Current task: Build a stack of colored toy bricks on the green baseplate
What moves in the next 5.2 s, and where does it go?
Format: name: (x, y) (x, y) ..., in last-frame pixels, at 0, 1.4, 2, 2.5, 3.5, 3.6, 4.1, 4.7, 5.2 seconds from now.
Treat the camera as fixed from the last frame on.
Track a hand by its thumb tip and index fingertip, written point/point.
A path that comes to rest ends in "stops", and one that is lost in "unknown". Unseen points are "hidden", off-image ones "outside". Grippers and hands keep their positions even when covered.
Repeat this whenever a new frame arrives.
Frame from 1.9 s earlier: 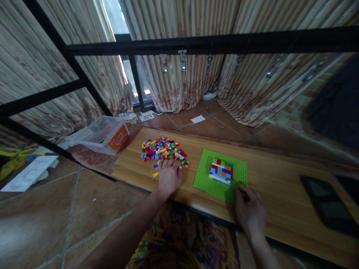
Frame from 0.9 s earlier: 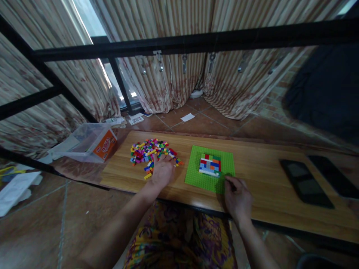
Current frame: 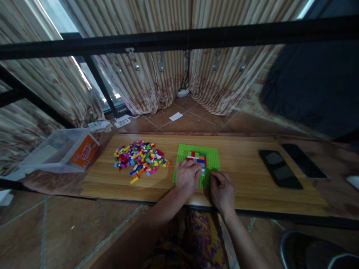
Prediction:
pink toy brick: hidden hidden hidden hidden (166, 171) (177, 173) (197, 169) stops
left hand: (203, 171)/(203, 172) (200, 170)/(202, 170) (181, 178)/(182, 165) (165, 185)/(165, 173) (164, 174)/(166, 174) (175, 176)/(177, 176) (195, 173)/(199, 175) (198, 174)/(199, 174) (191, 178)/(196, 169)
right hand: (213, 176)/(209, 174) (203, 167)/(203, 168) (213, 172)/(212, 168) (210, 179)/(210, 175) (210, 178)/(210, 174) stops

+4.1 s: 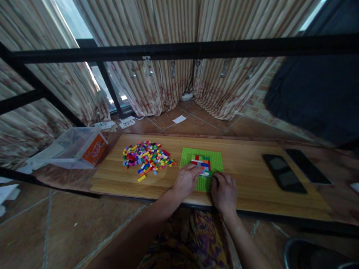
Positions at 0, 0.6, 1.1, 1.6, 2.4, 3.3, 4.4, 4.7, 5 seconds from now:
long yellow toy brick: (141, 178) (141, 178) (141, 178) (144, 178) (149, 177) (159, 180) (164, 181) (188, 174) (196, 172)
left hand: (200, 173)/(204, 176) (203, 175)/(204, 175) (197, 178)/(201, 170) (144, 184)/(147, 174) (147, 180)/(149, 178) (157, 180)/(160, 181) (164, 182)/(166, 182) (186, 175)/(188, 176) (195, 172)/(198, 174)

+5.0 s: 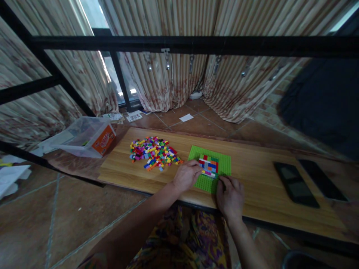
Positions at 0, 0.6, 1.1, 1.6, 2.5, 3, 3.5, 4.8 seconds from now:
green baseplate with brick stack: (209, 170) (209, 170) (210, 171) (211, 172) (207, 177) stops
long yellow toy brick: (203, 172) (202, 170) (202, 170) (202, 172) (198, 178) stops
left hand: (202, 172)/(204, 174) (199, 172)/(203, 163) (199, 171)/(199, 160) (199, 169)/(199, 163) (161, 170)/(164, 167) (162, 165)/(165, 168) (177, 169)/(180, 171) (198, 175)/(195, 173)
right hand: (221, 182)/(218, 177) (212, 170)/(220, 164) (207, 167)/(214, 162) (206, 167)/(214, 162) (205, 175)/(212, 168) (210, 176)/(218, 168) (225, 184)/(227, 179) (225, 185)/(223, 179)

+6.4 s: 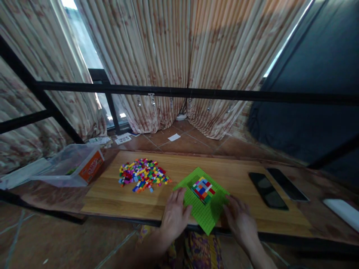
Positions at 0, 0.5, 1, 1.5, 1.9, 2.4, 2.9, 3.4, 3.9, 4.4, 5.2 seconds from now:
long red toy brick: hidden hidden hidden hidden (162, 172) (162, 172) (162, 172) (162, 172) (162, 172) (163, 172) (173, 174)
left hand: (188, 206)/(186, 188) (177, 196)/(183, 186) (186, 211)/(188, 199) (181, 214)/(183, 207) (180, 215)/(182, 208) (162, 206)/(164, 197) (112, 181)/(113, 176) (116, 180)/(116, 176) (122, 180)/(123, 175) stops
right hand: (226, 206)/(225, 199) (218, 210)/(215, 207) (192, 177)/(198, 170) (187, 182)/(193, 175) (186, 176)/(192, 170) (184, 180)/(191, 173) (184, 178)/(188, 175) (175, 176)/(177, 170) (148, 185)/(151, 176) (163, 174)/(162, 171) (176, 177)/(175, 174)

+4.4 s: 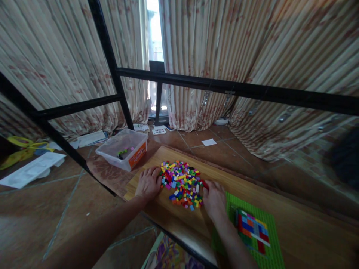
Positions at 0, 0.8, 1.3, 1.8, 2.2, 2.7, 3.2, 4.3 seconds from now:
long red toy brick: (205, 185) (225, 197) (245, 210) (244, 211) (244, 210) (243, 210) (244, 210) (242, 213)
right hand: (205, 188)/(203, 183) (228, 203)/(224, 196) (254, 214)/(246, 210) (252, 214)/(244, 212) (252, 214)/(244, 213) (249, 214)/(244, 214) (249, 213)/(243, 213) (242, 207)/(237, 211)

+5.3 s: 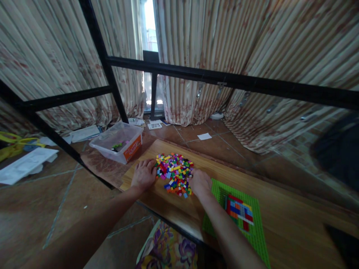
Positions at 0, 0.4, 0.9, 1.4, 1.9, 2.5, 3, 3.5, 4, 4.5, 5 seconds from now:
small white toy brick: hidden (190, 178) (191, 179) (218, 191) (245, 202) (243, 202) (243, 203) (243, 204) (244, 205) hidden hidden
right hand: (190, 178)/(190, 177) (191, 179)/(190, 177) (193, 181)/(188, 181) (224, 195)/(217, 190) (254, 204)/(243, 200) (249, 203)/(240, 199) (248, 205)/(242, 203) (247, 204)/(241, 205) (274, 207)/(266, 203) (220, 207)/(229, 192) (222, 206)/(232, 191)

